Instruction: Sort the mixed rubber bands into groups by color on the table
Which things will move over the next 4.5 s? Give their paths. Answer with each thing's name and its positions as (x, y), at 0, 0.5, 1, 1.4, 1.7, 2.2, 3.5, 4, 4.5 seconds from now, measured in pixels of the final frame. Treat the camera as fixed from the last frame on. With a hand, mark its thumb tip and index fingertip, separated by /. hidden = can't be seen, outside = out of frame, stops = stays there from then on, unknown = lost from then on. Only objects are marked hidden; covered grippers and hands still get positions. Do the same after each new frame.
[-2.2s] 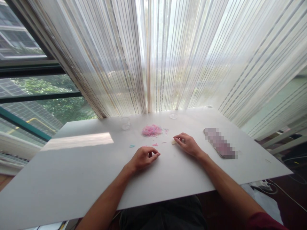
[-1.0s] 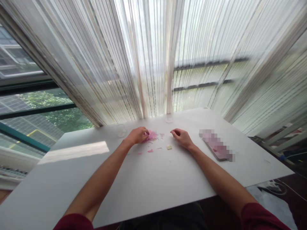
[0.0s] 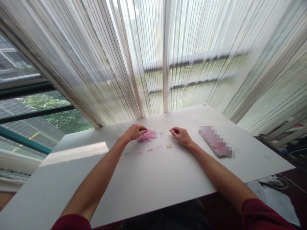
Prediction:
light blue rubber band: hidden (148, 134) (135, 144) (148, 155) (149, 160) (148, 162) (127, 155) stops
left hand: (147, 132)/(147, 133) (148, 137)/(150, 132) (134, 144)/(134, 144) (148, 156)/(147, 156) (149, 160)/(149, 161) (146, 162)/(147, 163) (125, 156)/(125, 151) (127, 155)/(129, 153) (128, 155)/(129, 155)
right hand: (170, 131)/(170, 133) (170, 130)/(170, 133) (167, 133)/(167, 135) (156, 151)/(155, 150) (150, 161)/(150, 162) stops

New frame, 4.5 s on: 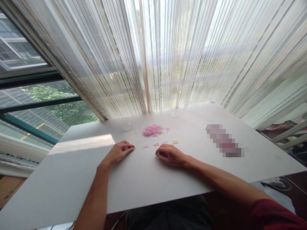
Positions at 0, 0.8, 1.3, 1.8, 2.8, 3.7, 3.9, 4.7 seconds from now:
light blue rubber band: hidden hidden hidden hidden hidden (159, 135) (156, 152) (156, 153)
left hand: (134, 149)/(135, 148) (146, 132)/(146, 132) (165, 129)/(168, 127) (164, 128)/(166, 128) (164, 128)/(165, 129) (158, 136)/(158, 136) (155, 152)/(155, 152) (154, 153)/(155, 154)
right hand: (158, 155)/(156, 157) (178, 125)/(177, 127) (178, 124)/(178, 126) (179, 124)/(178, 126) (177, 125)/(176, 127) (175, 127)/(174, 129) (164, 145)/(164, 146) (158, 156)/(158, 154)

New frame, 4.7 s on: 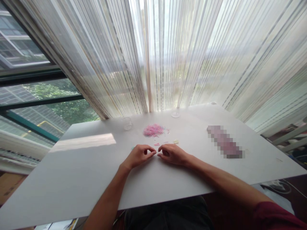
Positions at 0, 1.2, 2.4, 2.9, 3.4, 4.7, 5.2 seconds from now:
light blue rubber band: (157, 153) (157, 153) (132, 149) (134, 149) (134, 148) hidden hidden
left hand: (155, 153)/(156, 154) (155, 155)/(155, 155) (132, 150)/(131, 150) (134, 149)/(133, 144) (135, 150)/(134, 148) (163, 127)/(164, 127) (164, 128)/(164, 129)
right hand: (159, 156)/(158, 154) (160, 154)/(159, 154) (161, 154)/(159, 155) (161, 154)/(159, 155) (161, 154)/(159, 155) (176, 127)/(175, 129) (176, 127)/(174, 130)

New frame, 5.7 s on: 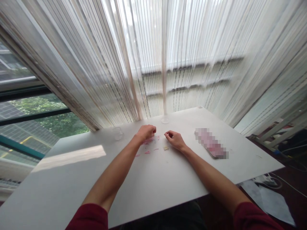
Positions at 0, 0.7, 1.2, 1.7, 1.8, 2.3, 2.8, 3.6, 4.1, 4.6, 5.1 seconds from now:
light blue rubber band: hidden (151, 140) (142, 146) (143, 147) (142, 147) (145, 149) (153, 154) (153, 155) (153, 155) (124, 156) (124, 161)
left hand: (153, 134)/(155, 134) (150, 142)/(151, 141) (141, 148)/(142, 147) (141, 149)/(142, 148) (141, 149)/(142, 148) (144, 151)/(145, 150) (151, 157)/(152, 155) (151, 157)/(152, 155) (151, 157)/(152, 157) (123, 156)/(123, 156) (122, 162)/(122, 161)
right hand: (165, 134)/(164, 136) (165, 135)/(164, 137) (166, 151)/(164, 147) (166, 150)/(164, 148) (166, 150)/(165, 148) (165, 147)/(164, 146) (156, 155)/(154, 153) (155, 156)/(155, 156) (155, 157)/(155, 157) (164, 146)/(164, 143) (164, 145)/(164, 143)

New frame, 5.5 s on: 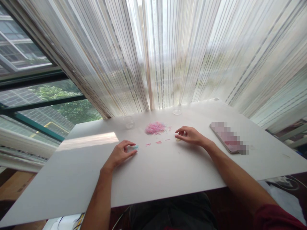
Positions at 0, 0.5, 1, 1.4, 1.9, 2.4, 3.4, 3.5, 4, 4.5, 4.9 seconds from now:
left hand: (136, 150)/(135, 146) (134, 151)/(135, 145) (135, 149)/(136, 146) (135, 149)/(135, 146) (135, 148)/(136, 145) (132, 143)/(132, 142) (165, 123)/(166, 123) (164, 124)/(166, 124) (165, 125)/(166, 125) (164, 124)/(166, 125) (162, 123)/(163, 124)
right hand: (176, 136)/(175, 135) (181, 144)/(176, 138) (179, 142)/(176, 139) (179, 142)/(177, 139) (179, 142)/(178, 140) (180, 132)/(179, 134) stops

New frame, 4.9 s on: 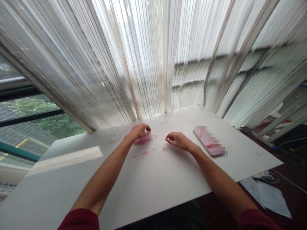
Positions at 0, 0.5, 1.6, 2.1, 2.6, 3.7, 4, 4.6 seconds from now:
pale translucent rubber band: (151, 132) (149, 144) (152, 153) stops
left hand: (149, 132)/(150, 133) (147, 145)/(147, 146) (150, 154)/(149, 155) (149, 155)/(149, 155) stops
right hand: (167, 140)/(166, 142) (157, 148)/(156, 148) (154, 154)/(154, 155) stops

